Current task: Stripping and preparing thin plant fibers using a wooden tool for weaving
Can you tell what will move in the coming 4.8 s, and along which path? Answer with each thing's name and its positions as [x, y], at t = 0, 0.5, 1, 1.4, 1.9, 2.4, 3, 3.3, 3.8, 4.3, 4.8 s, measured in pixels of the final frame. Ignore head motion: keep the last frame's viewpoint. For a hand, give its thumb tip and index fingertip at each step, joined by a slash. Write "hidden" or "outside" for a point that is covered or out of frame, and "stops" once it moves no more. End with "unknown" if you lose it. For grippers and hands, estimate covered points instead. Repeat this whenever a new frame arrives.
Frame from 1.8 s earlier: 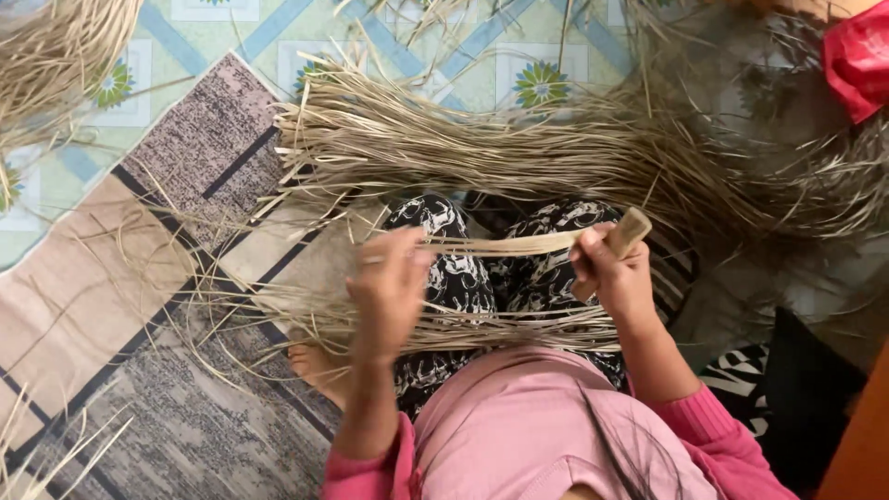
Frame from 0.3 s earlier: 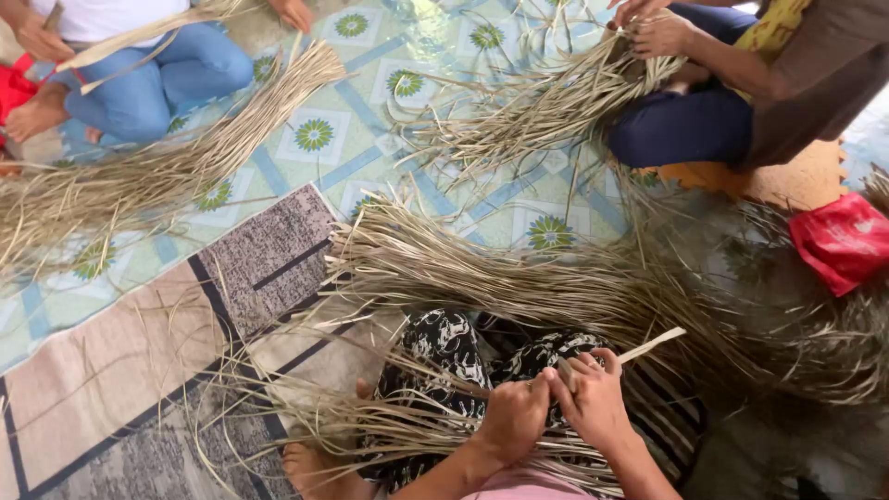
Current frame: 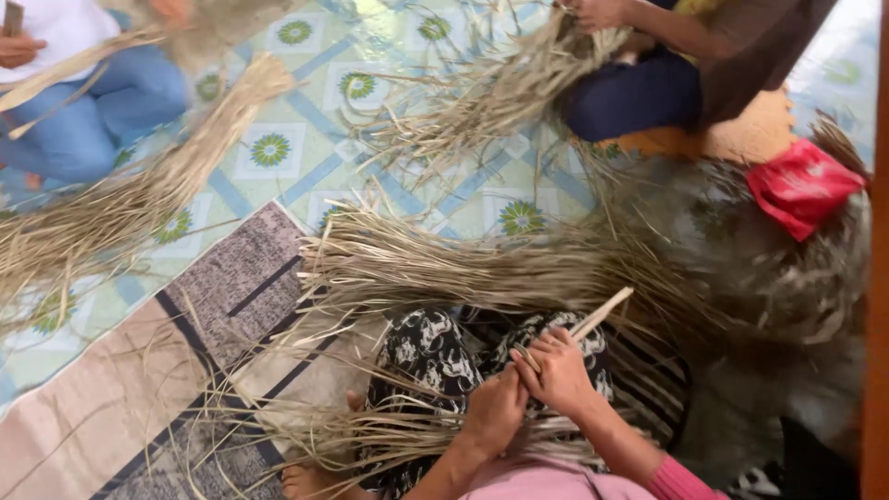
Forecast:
flat wooden scraping tool: [533, 362] [568, 304] [523, 341] [575, 286] [531, 312] [538, 360] [658, 261] [533, 336] [771, 253] [496, 345] [489, 364]
small bunch of pale fiber strips: [525, 369] [547, 368] [519, 354] [544, 358] [529, 356] [538, 343] [473, 322] [518, 292] [576, 269] [491, 356] [487, 372]
left hand: [522, 379]/[521, 372] [539, 396]/[542, 405] [515, 371]/[522, 353] [527, 389]/[533, 402] [522, 377]/[522, 395] [506, 363]/[508, 371] [467, 363]/[483, 367] [498, 325]/[498, 315] [506, 355]/[512, 335] [490, 358]/[482, 360] [493, 386]/[485, 382]
right hand: [512, 351]/[532, 371] [552, 299]/[562, 326] [508, 337]/[525, 358] [561, 281]/[564, 312] [520, 311]/[521, 333] [510, 352]/[514, 359] [662, 230]/[625, 246] [553, 285]/[509, 301] [860, 261]/[863, 241] [480, 345]/[498, 361] [470, 360]/[492, 373]

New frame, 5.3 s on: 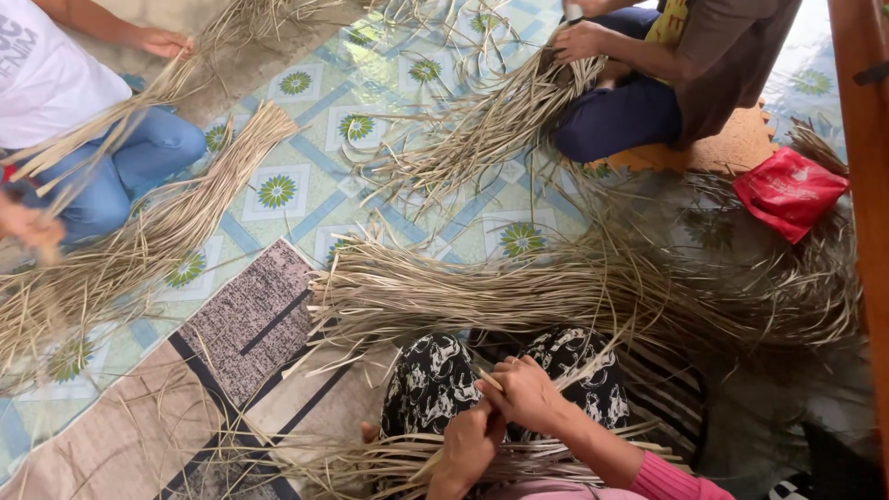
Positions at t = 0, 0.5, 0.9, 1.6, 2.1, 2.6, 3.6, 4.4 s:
flat wooden scraping tool: [496, 383] [513, 384] [496, 400] [505, 396] [507, 396] [500, 401] [493, 409] [493, 406]
small bunch of pale fiber strips: [497, 397] [494, 407] [493, 406] [500, 413] [497, 409] [494, 411] [484, 415] [485, 418]
left hand: [504, 416]/[499, 414] [472, 419]/[474, 422] [485, 410]/[481, 408] [511, 423]/[506, 418] [494, 423]/[497, 412] [500, 427]/[496, 413] [485, 423]/[484, 424] [493, 428]/[490, 419]
right hand: [477, 385]/[500, 400] [505, 387]/[510, 386] [473, 401]/[499, 416] [486, 392]/[510, 408] [489, 394]/[511, 408] [484, 400]/[502, 413] [472, 408]/[497, 420] [475, 404]/[497, 415]

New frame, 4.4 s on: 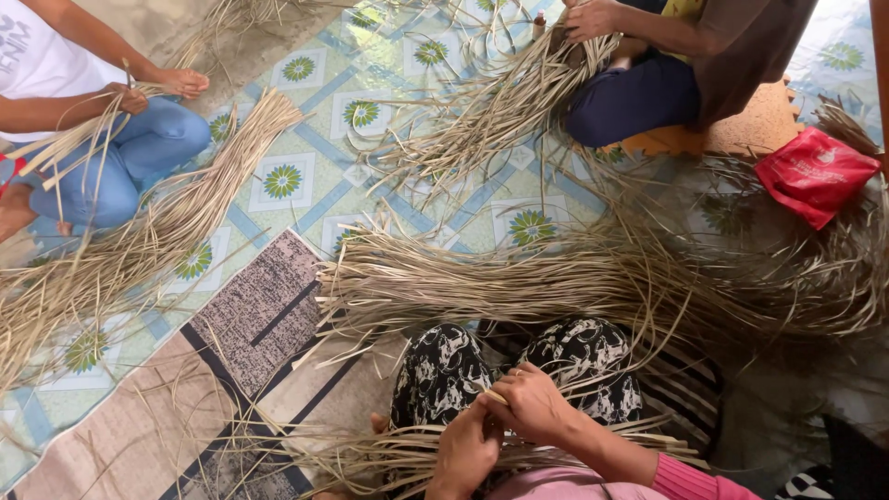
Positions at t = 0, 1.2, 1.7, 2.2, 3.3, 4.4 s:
flat wooden scraping tool: [499, 400] [670, 273] [534, 394] [517, 396] [581, 329] [611, 318]
small bunch of pale fiber strips: [490, 411] [574, 378] [521, 409] [511, 412] [523, 375] [551, 370]
left hand: [498, 421]/[496, 412] [507, 448]/[504, 465] [519, 409]/[516, 404] [521, 421]/[520, 419] [503, 391]/[506, 411] [506, 417]/[507, 435]
right hand: [480, 398]/[503, 409] [649, 264]/[656, 298] [510, 377]/[534, 404] [496, 389]/[520, 410] [569, 316]/[569, 329] [614, 320]/[607, 338]

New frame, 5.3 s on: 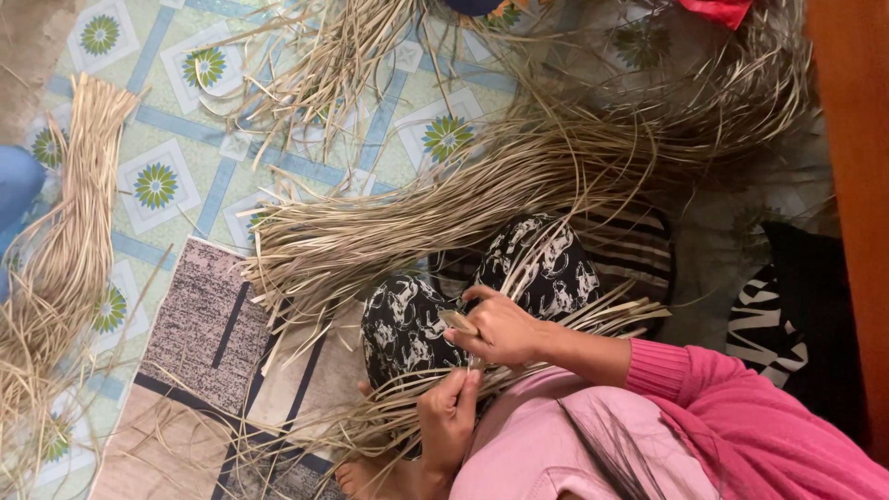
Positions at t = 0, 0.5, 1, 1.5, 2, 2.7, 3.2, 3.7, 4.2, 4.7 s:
flat wooden scraping tool: [465, 326] [496, 251] [478, 285] [451, 347] [463, 322] [569, 177] [559, 196] [452, 345] [545, 192] [473, 323]
small bunch of pale fiber strips: [479, 347] [485, 343] [423, 358] [461, 358] [469, 351] [526, 298] [458, 358] [457, 363] [505, 321] [454, 354]
left hand: [476, 375]/[473, 403] [475, 404]/[468, 434] [333, 406]/[292, 401] [465, 365]/[481, 376] [475, 367]/[474, 377] [490, 413]/[496, 398] [443, 392]/[452, 405] [470, 374]/[478, 378] [465, 416]/[472, 424] [442, 363]/[453, 381]
right hand: [445, 335]/[485, 348] [480, 243]/[501, 275] [452, 279]/[451, 261] [428, 345]/[459, 352] [454, 326]/[447, 327] [542, 162]/[560, 177] [532, 210]/[527, 212] [430, 350]/[455, 358] [530, 185]/[551, 212] [457, 345]/[440, 332]

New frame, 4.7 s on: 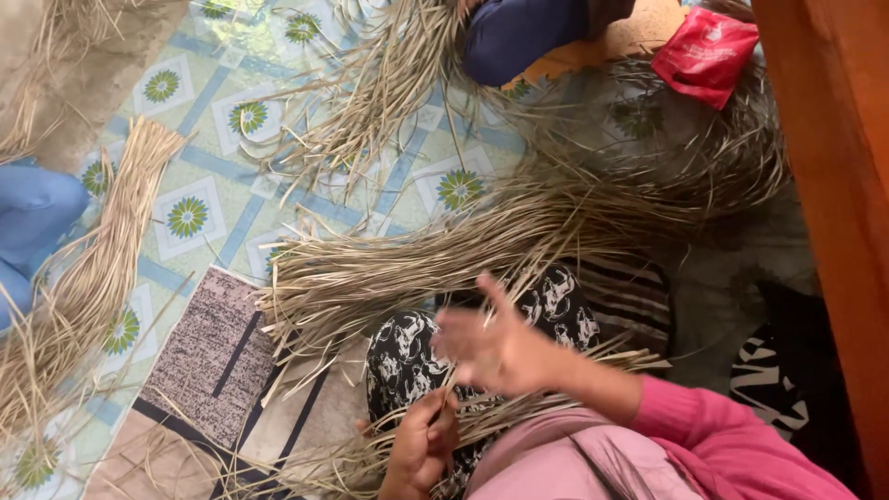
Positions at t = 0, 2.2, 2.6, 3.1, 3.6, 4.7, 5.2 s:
flat wooden scraping tool: [475, 340] [514, 293] [515, 321] [598, 212] [477, 325] [485, 238] [588, 351]
small bunch of pale fiber strips: [456, 375] [440, 393] [502, 370] [503, 348] [455, 371] [225, 399] [462, 415]
left hand: [442, 388]/[452, 407] [432, 403]/[388, 372] [507, 372]/[508, 372] [444, 407]/[453, 413] [457, 358]/[471, 359] outside outside
right hand: [460, 358]/[444, 348] [512, 318]/[488, 292] [500, 322]/[495, 322] [602, 198]/[610, 224] [459, 359]/[447, 352] [463, 252]/[457, 244] [567, 352]/[547, 350]

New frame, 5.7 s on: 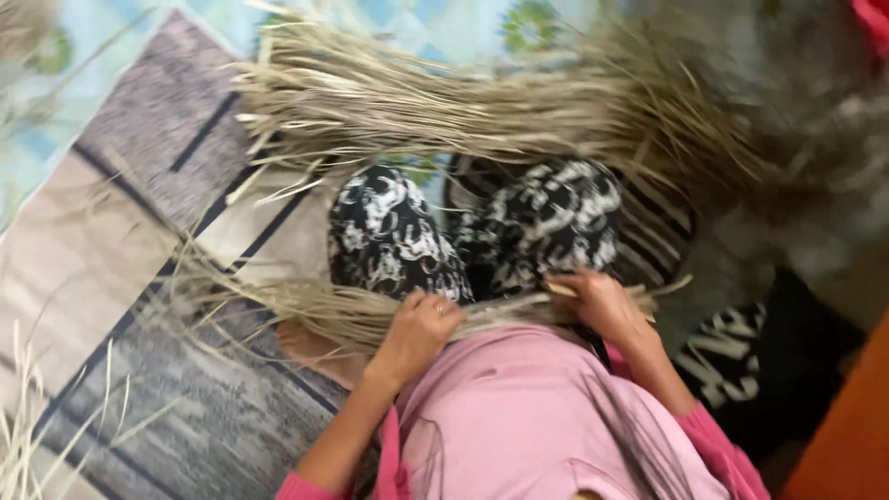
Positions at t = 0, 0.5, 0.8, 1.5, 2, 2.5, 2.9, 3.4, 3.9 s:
flat wooden scraping tool: [572, 290] [555, 282] [569, 237] [576, 200] [571, 193] [569, 219] [516, 221] [766, 96] [508, 282]
small bunch of pale fiber strips: [479, 311] [465, 298] hidden hidden hidden hidden hidden hidden hidden
small bunch of pale fiber strips: hidden hidden hidden [238, 42] [308, 39] [295, 37] [441, 180] outside [495, 180]
left hand: [457, 323]/[458, 320] [442, 306]/[434, 285] [284, 168]/[287, 169] [262, 69]/[264, 71] [292, 59]/[295, 50] [250, 74]/[258, 56] [369, 242]/[380, 256] outside [475, 201]/[472, 214]
right hand: [560, 301]/[548, 286] [538, 299]/[536, 295] [538, 240]/[530, 240] [560, 175]/[550, 195] [542, 190]/[550, 209] [544, 221]/[556, 233] [546, 167]/[484, 141] [804, 19]/outside [505, 240]/[475, 261]

